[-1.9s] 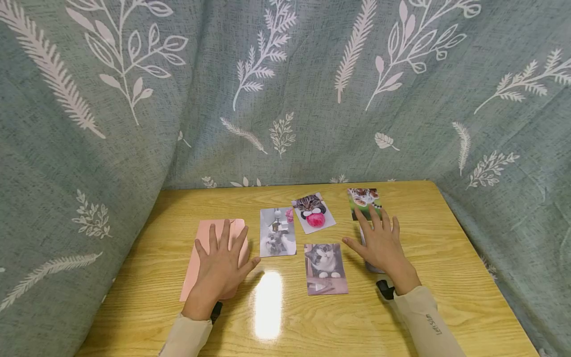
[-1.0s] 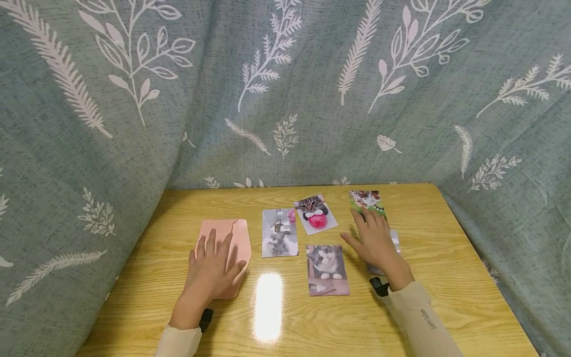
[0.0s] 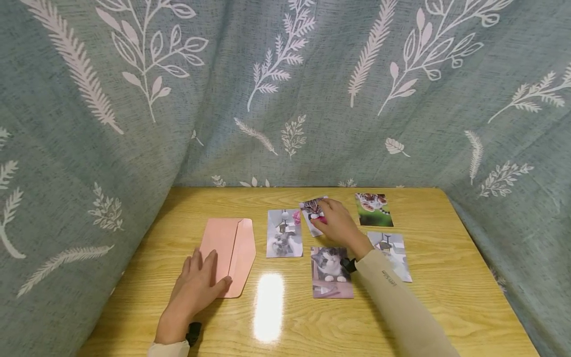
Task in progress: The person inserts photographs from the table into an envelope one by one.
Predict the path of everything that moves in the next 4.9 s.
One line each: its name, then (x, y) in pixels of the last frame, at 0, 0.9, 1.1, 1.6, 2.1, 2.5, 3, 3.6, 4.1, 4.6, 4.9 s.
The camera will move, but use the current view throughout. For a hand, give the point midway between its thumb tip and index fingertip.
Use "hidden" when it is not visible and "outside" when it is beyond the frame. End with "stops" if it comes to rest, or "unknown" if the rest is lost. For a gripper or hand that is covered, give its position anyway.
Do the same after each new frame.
pale gray cat photo with pink corner: (285, 233) (285, 233) (284, 232) (284, 233) (286, 232) (278, 234) (264, 240) (256, 245) (247, 250) (242, 252) (240, 253)
right hand: (306, 211) (288, 214) (289, 214) (291, 210) (294, 207) (288, 208) (274, 212) (266, 218) (256, 222) (247, 224) (243, 226)

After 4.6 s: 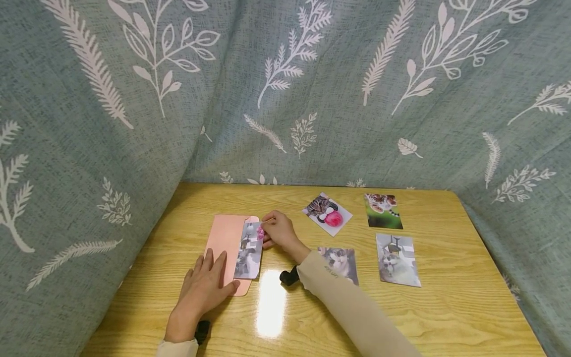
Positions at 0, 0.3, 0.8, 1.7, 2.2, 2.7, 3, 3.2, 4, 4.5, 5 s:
gray and white cat photo: (339, 266) (339, 266) (339, 266) (339, 266) (339, 266) (339, 266) (339, 266) (339, 266) (339, 266) (339, 266) (345, 279)
right hand: (254, 222) (250, 223) (245, 225) (246, 243) (242, 240) (238, 240) (238, 240) (241, 240) (305, 239) (336, 245) (341, 254)

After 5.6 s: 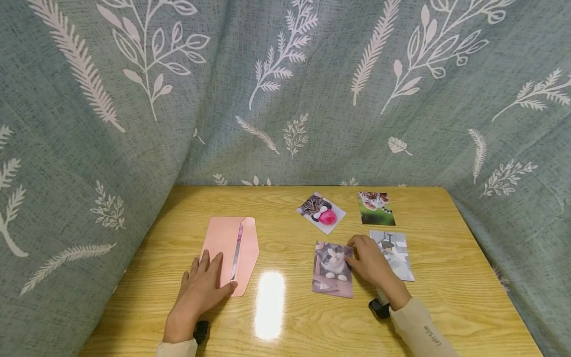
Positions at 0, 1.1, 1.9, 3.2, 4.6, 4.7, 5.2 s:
gray and white cat photo: (333, 269) (323, 257) (295, 242) (256, 242) (246, 250) stops
right hand: (338, 251) (330, 235) (302, 221) (265, 222) (245, 229) stops

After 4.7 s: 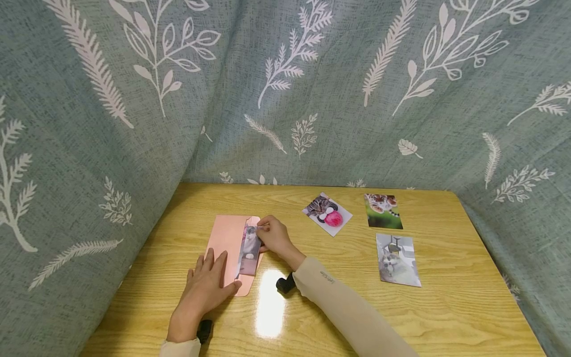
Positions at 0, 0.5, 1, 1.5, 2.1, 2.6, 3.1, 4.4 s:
right hand: (250, 228) (247, 229) (253, 231) (254, 243) (248, 243) (243, 242) (238, 243) (290, 209)

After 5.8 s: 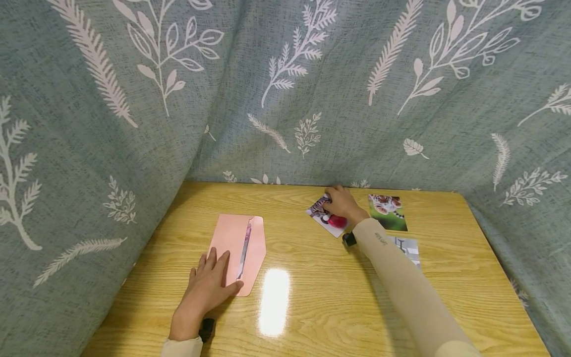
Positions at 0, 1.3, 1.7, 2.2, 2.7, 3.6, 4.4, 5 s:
tabby cat photo with pink rose: (329, 215) (330, 216) (319, 218) (296, 227) (275, 237) (261, 246) (254, 249) (252, 252)
right hand: (316, 197) (321, 196) (319, 199) (301, 209) (281, 219) (266, 226) (254, 229) (250, 230)

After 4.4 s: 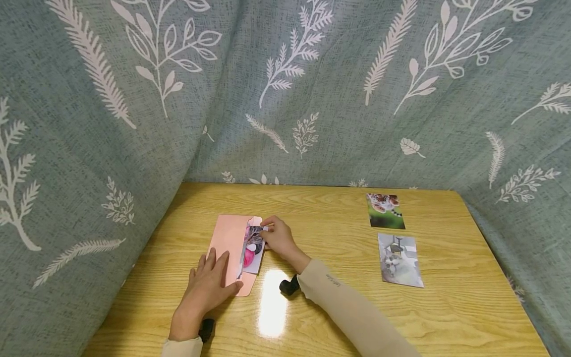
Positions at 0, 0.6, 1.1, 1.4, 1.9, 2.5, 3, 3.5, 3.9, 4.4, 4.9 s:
right hand: (253, 229) (249, 230) (257, 237) (256, 244) (254, 244) (251, 241) (246, 240) (243, 241) (240, 242) (240, 244) (270, 241)

